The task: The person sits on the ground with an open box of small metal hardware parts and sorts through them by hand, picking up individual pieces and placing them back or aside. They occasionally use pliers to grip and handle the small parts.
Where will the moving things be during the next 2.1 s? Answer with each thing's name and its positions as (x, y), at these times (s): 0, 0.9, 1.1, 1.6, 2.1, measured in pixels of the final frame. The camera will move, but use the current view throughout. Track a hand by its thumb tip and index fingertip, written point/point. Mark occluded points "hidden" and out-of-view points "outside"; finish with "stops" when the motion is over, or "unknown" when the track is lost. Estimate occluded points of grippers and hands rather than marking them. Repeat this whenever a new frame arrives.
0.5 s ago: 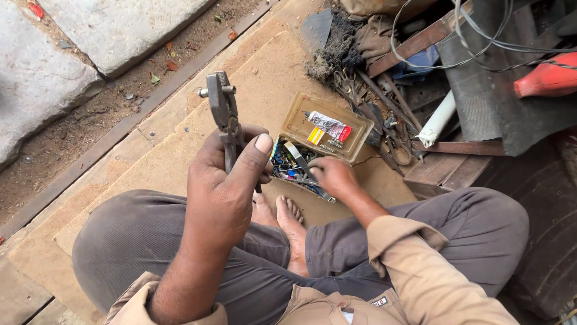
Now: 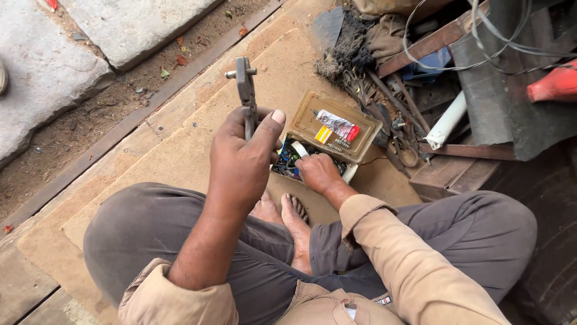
metal pliers: (247, 101) (315, 210) (307, 208) stops
thin flat metal tool: hidden (314, 182) (314, 182) (303, 178) (305, 163)
left hand: (278, 115)/(275, 122) (300, 216)/(297, 202) (299, 218)/(293, 199) (291, 218)/(288, 209) (298, 219)/(289, 210)
right hand: (302, 169)/(303, 170) (341, 153)/(335, 150) (329, 170)/(320, 164) (323, 185)/(311, 179) (326, 168)/(315, 162)

